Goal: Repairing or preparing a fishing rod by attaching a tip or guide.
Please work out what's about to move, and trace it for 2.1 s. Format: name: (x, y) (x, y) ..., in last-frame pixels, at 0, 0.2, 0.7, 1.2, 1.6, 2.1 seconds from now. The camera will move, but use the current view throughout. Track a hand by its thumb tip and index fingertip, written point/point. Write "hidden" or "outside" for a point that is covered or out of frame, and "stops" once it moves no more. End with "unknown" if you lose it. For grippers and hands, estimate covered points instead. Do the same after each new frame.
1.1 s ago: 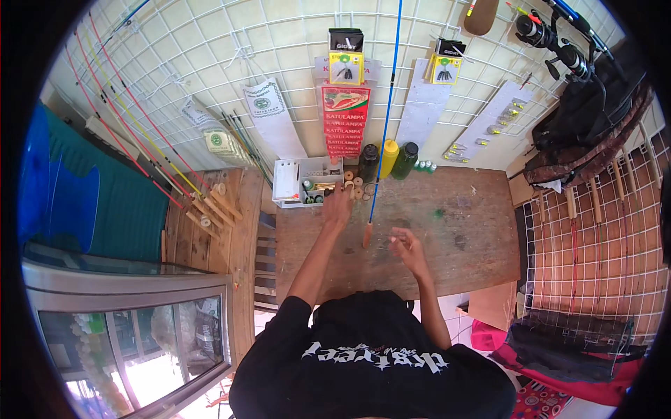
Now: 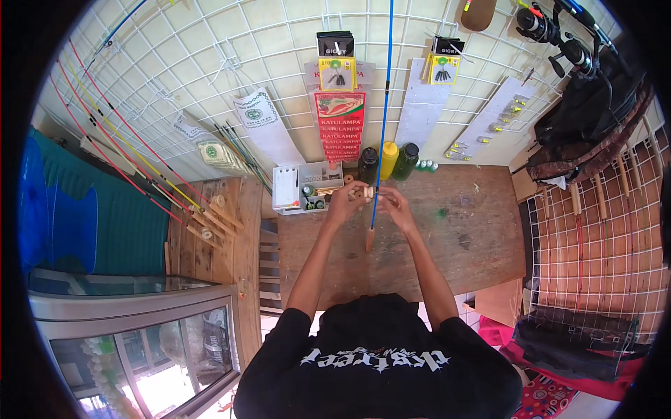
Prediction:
small pale wooden spool: (369, 193) (369, 191) (400, 216) (385, 241) (381, 247) (383, 251)
left hand: (368, 201)/(366, 188) (368, 200)/(368, 185) (367, 230)/(358, 213) (383, 250)/(381, 232) (384, 255)/(371, 231) (387, 259)/(372, 234)
right hand: (381, 198)/(380, 189) (374, 194)/(374, 182) (399, 225)/(408, 215) (397, 247)/(401, 239) (397, 249)/(400, 242) (397, 255)/(402, 255)

